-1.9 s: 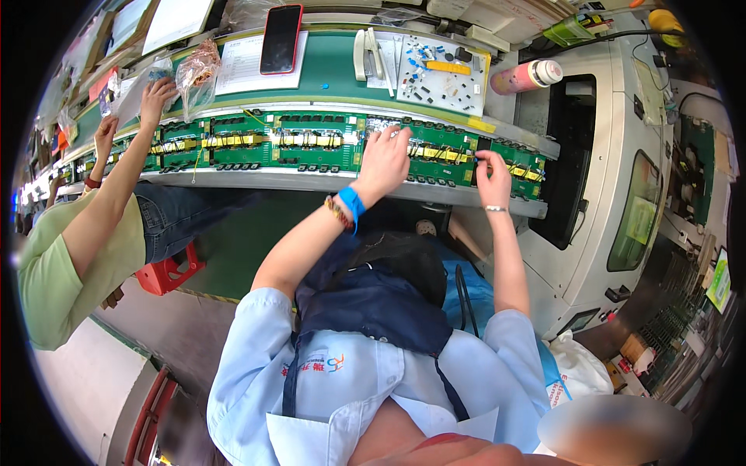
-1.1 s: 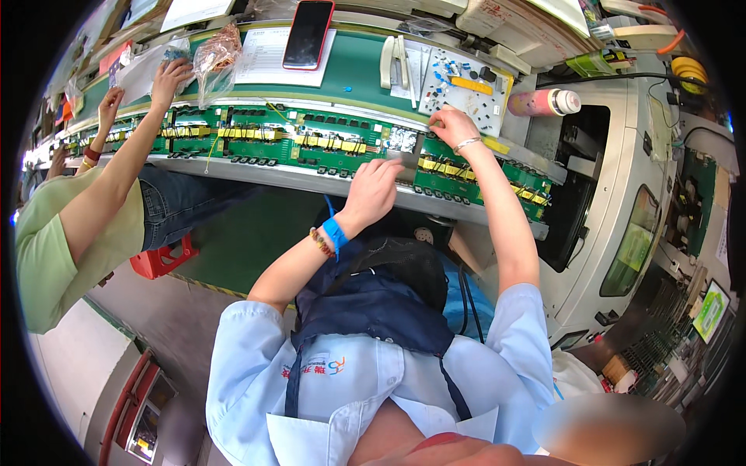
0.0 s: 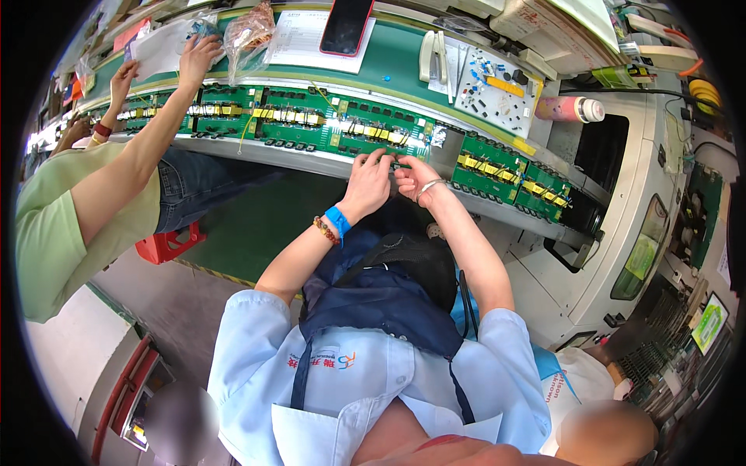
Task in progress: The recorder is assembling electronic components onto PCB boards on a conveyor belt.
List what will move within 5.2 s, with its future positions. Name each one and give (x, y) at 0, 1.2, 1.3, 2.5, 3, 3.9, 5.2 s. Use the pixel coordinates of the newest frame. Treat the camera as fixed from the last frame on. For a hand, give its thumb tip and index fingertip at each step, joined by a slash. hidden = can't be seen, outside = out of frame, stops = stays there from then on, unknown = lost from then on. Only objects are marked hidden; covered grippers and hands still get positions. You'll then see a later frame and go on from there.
green circuit board with yellow transformers: (544, 193) (551, 196) (550, 195) (562, 202) (578, 207) (588, 222) hidden
green circuit board with yellow transformers: (384, 135) (401, 140) stops
left hand: (384, 176)/(391, 159) (246, 67)/(233, 56) (249, 76)/(238, 65) (315, 164)/(317, 149) (309, 172)/(311, 159) (376, 167)/(383, 150) (378, 193)/(388, 179)
right hand: (398, 158)/(396, 161) (524, 198)/(530, 192) (524, 196)/(533, 189) (542, 199)/(561, 174) (567, 211)/(589, 188) (452, 185)/(448, 174) (404, 176)/(411, 176)

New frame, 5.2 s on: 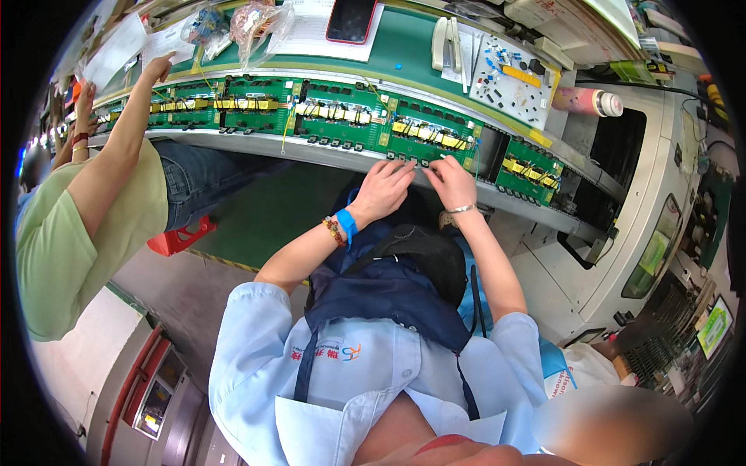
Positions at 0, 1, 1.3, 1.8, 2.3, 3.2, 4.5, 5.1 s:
green circuit board with yellow transformers: (434, 135) (441, 138) (440, 137) (451, 141) (459, 142) (459, 147) (452, 145) (462, 146)
left hand: (402, 186)/(413, 172) (413, 112)/(417, 101) (410, 116)/(414, 99) (431, 126)/(429, 115) (438, 123)/(428, 115) (433, 125)/(429, 119) (425, 129)/(427, 112) (424, 155)/(423, 128)
right hand: (428, 169)/(435, 169) (480, 126)/(471, 124) (476, 127)/(471, 123) (479, 131)/(476, 121) (478, 130)/(477, 122) (482, 130)/(480, 119) (488, 139)/(486, 125) (494, 137)/(493, 122)

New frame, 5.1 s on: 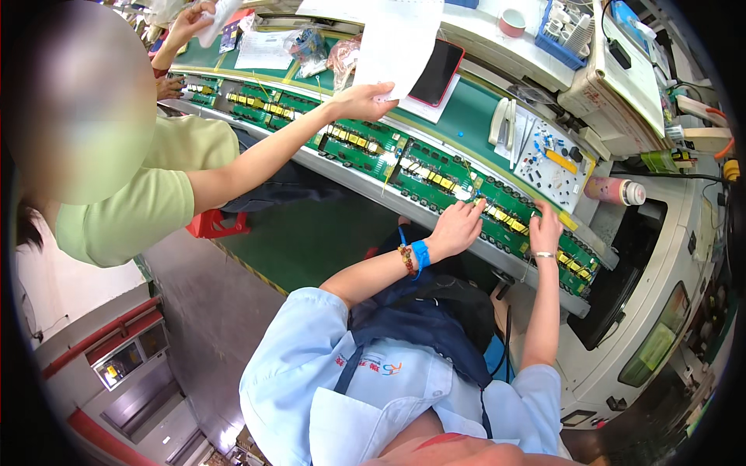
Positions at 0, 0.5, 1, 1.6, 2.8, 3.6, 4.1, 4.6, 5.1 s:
green circuit board with yellow transformers: (509, 221) (512, 222) (511, 221) (511, 221) (511, 221) (516, 224) (519, 227) (521, 229) (524, 230)
left hand: (480, 223)/(483, 200) (486, 224)/(487, 200) (479, 227)/(482, 205) (471, 234)/(469, 217) (463, 247)/(474, 235) (470, 252)/(482, 242) (474, 237)/(488, 230) (476, 229)/(485, 213) (485, 234)/(491, 208)
right hand: (538, 218)/(539, 205) (553, 249)/(555, 246) (558, 243)/(556, 251) (559, 244)/(557, 251) (547, 254)/(553, 250) (538, 254)/(536, 248) (543, 247)/(547, 238) (540, 250)/(547, 247) (551, 254)/(555, 256)

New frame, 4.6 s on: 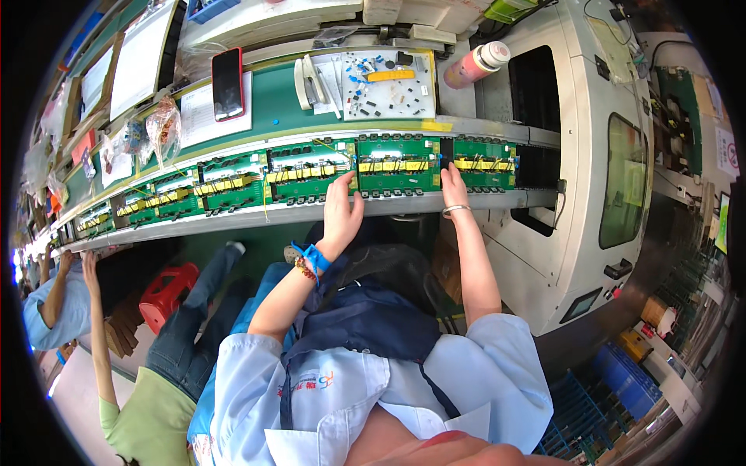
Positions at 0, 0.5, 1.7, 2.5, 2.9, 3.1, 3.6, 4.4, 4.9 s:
green circuit board with yellow transformers: (485, 165) (498, 167) (540, 170) (540, 170) hidden hidden hidden hidden hidden
green circuit board with yellow transformers: (399, 165) (400, 166) (444, 165) stops
green circuit board with yellow transformers: (310, 171) (310, 171) (315, 172) (324, 170) (333, 165) (338, 164) (341, 148) (358, 155) (353, 165)
left hand: (355, 194)/(353, 175) (369, 191)/(359, 165) (339, 202)/(339, 184) (329, 213)/(329, 199) (347, 209)/(344, 188) (346, 207)/(346, 190) (340, 203)/(336, 195) (306, 207)/(306, 195) (319, 168)/(303, 160)
right hand: (441, 168)/(450, 161) (455, 165)/(464, 162) (431, 130)/(432, 118) (365, 178)/(360, 181) (364, 181)/(360, 182) (381, 170)/(387, 163) (385, 150)/(403, 154) (406, 160)/(404, 150) (339, 197)/(334, 187)

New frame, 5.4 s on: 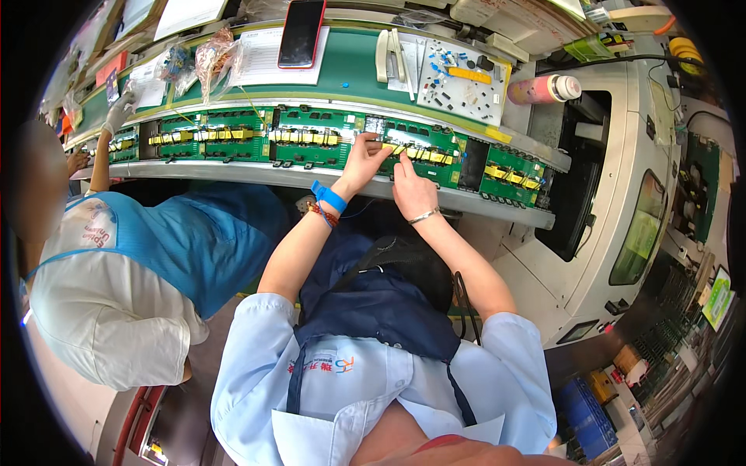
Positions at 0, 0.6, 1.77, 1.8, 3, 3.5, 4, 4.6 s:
green circuit board with yellow transformers: (423, 153) (424, 156) (433, 154) (433, 155) (451, 162) stops
left hand: (391, 149)/(375, 135) (422, 189)/(429, 178) (400, 132)/(404, 123) (400, 134)/(404, 124) (397, 167)/(405, 155) (399, 209)/(404, 195) (409, 214)/(417, 199) (400, 206)/(407, 194)
right hand: (398, 183)/(400, 170) (445, 190)/(447, 183) (471, 147)/(465, 133) (470, 149)/(465, 134) (477, 167)/(471, 159) (460, 215)/(458, 208) (451, 216)/(448, 208) (477, 197)/(476, 191)

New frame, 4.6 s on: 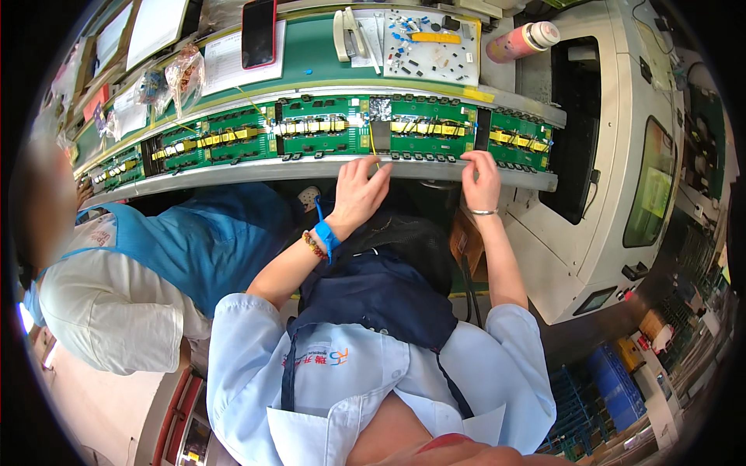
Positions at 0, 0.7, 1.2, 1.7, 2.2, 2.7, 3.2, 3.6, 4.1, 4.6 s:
green circuit board with yellow transformers: (520, 141) (520, 141) (520, 141) (520, 141) (520, 141) (520, 141) (520, 141) (518, 140) (533, 145) (564, 148)
left hand: (385, 183)/(390, 169) (326, 184)/(327, 172) (321, 170)/(319, 154) (345, 175)/(348, 158) (331, 173)/(335, 159) (339, 167)/(341, 147) (336, 163)/(341, 145) (320, 168)/(325, 150) (314, 174)/(319, 159) (293, 186)/(293, 171)
right hand: (467, 164)/(464, 157) (376, 141)/(373, 138) (367, 117)/(365, 110) (408, 94)/(407, 87) (391, 106)/(394, 105) (354, 141)/(349, 145) (466, 156)/(473, 145) (489, 136)/(524, 114) (510, 142)/(546, 121) (551, 149)/(582, 132)

